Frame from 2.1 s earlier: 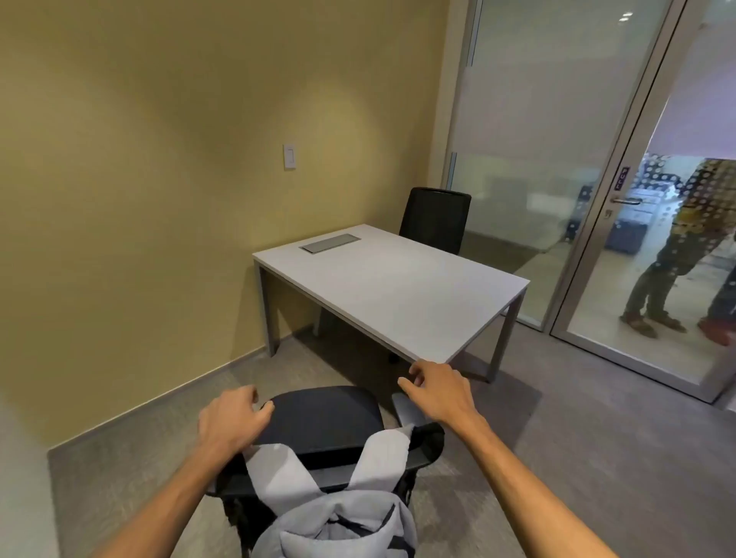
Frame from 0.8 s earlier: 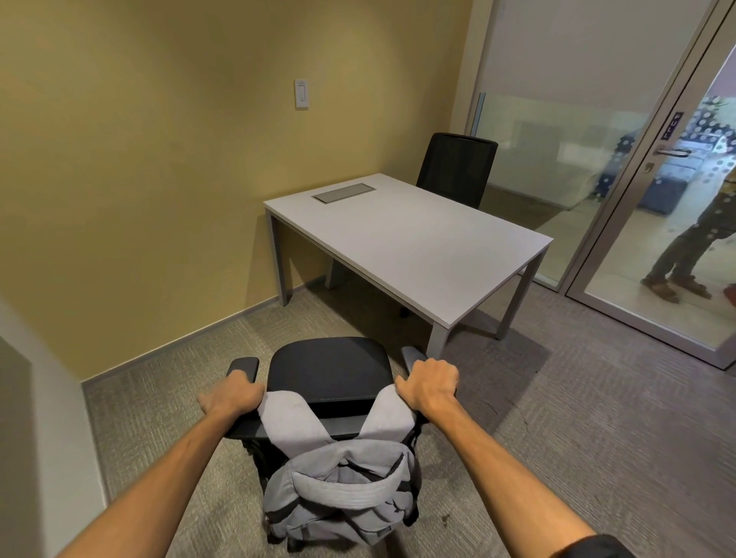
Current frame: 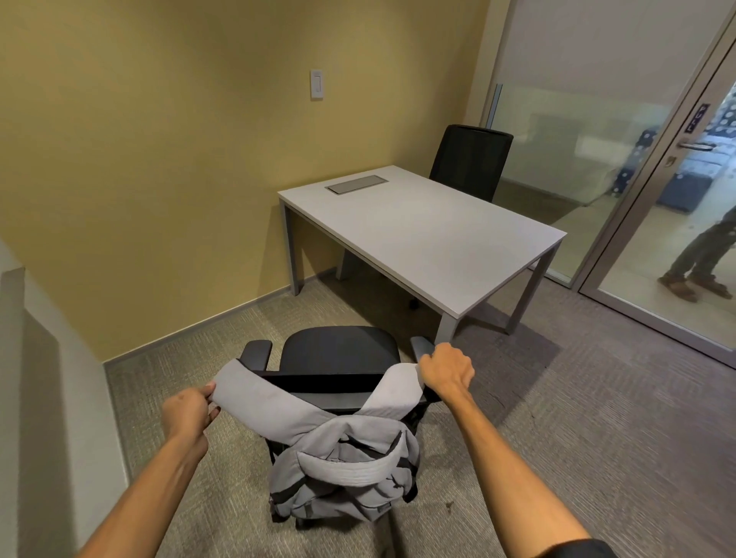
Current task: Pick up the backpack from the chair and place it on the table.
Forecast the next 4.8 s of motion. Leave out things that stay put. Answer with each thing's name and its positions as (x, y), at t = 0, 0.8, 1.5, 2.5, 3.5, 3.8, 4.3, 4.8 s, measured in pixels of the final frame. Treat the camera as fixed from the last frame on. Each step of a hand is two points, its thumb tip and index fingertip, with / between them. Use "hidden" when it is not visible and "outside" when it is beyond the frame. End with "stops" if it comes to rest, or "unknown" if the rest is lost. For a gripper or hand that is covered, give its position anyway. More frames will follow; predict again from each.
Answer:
grey backpack: (344, 463) (355, 475) (400, 486) (554, 362) (561, 358) (551, 299) (521, 225) (494, 223)
left hand: (212, 389)/(213, 388) (209, 437)/(212, 431) (297, 414)/(304, 412) (499, 404)/(443, 366) (511, 246)/(498, 253) (480, 169)/(477, 179) (434, 115)/(421, 136) (406, 228)/(388, 245)
right hand: (432, 357)/(436, 367) (412, 355)/(432, 360) (460, 361)/(458, 367) (661, 134)/(670, 145) (678, 195)/(628, 224) (700, 256)/(616, 259) (546, 221)/(550, 212) (524, 202)/(525, 204)

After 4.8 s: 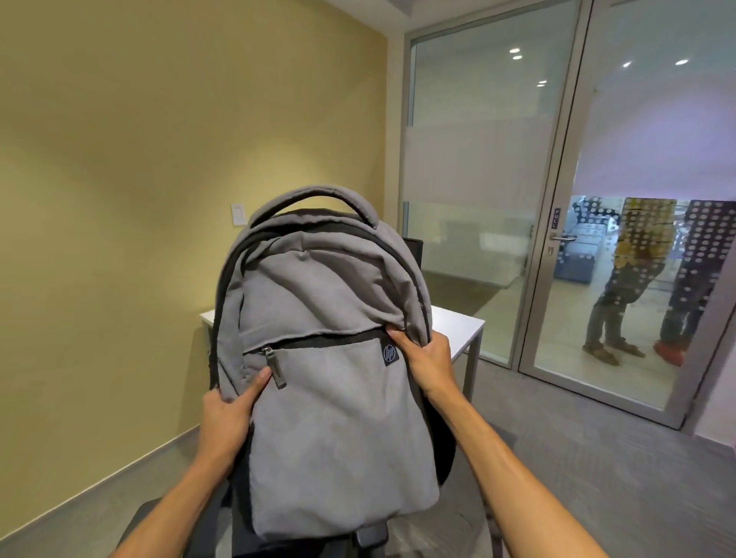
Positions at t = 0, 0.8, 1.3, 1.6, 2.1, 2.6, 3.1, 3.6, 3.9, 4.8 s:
grey backpack: (329, 368) (211, 336) (175, 313) (181, 309) (174, 294) (182, 283) (201, 269) (231, 264) (240, 272) (242, 274)
left hand: (268, 370)/(259, 387) (129, 331)/(132, 337) (105, 311)/(106, 318) (117, 309)/(118, 317) (115, 287)/(117, 286) (136, 275)/(142, 278) (163, 267)/(165, 273) (200, 265)/(200, 270) (215, 275)/(211, 278) (223, 275)/(216, 284)
right hand: (385, 327)/(395, 324) (221, 331)/(254, 318) (185, 310)/(214, 305) (186, 303)/(217, 299) (174, 289)/(200, 286) (176, 272)/(204, 272) (204, 256)/(223, 257) (235, 252)/(249, 253) (248, 261)/(261, 260) (252, 260)/(262, 256)

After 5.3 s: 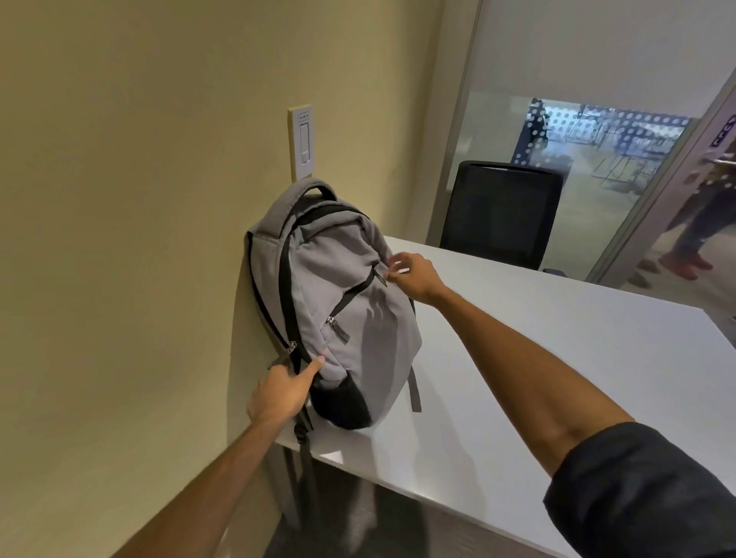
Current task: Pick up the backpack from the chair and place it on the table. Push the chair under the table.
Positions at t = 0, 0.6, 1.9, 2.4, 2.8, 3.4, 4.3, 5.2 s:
left hand: (321, 354)/(302, 391) (381, 529)/outside unknown
right hand: (383, 275)/(389, 265) (503, 421)/(494, 423) outside unknown

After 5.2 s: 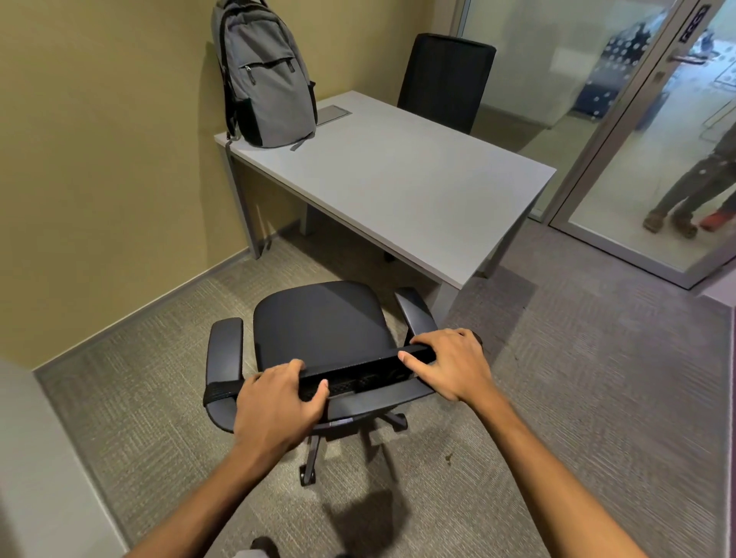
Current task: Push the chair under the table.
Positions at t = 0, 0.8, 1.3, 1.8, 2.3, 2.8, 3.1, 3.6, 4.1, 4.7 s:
black wheeled office chair with armrests: (333, 368) (285, 292) (252, 248) (238, 213) (252, 199) (254, 184) (252, 177) (261, 172) (265, 166) (264, 166)
left hand: (326, 381)/(306, 382) (254, 283)/(247, 279) (229, 236)/(226, 236) (210, 174)/(199, 197) (220, 160)/(222, 171) (234, 153)/(238, 159) (240, 144)/(244, 151) (256, 138)/(258, 144) (261, 134)/(264, 142) (262, 135)/(265, 140)
right hand: (399, 349)/(408, 343) (323, 277)/(340, 285) (267, 268)/(303, 249) (236, 217)/(285, 214) (238, 192)/(286, 196) (259, 164)/(291, 181) (263, 159)/(291, 174) (280, 148)/(303, 167) (283, 141)/(308, 162) (282, 138)/(310, 157)

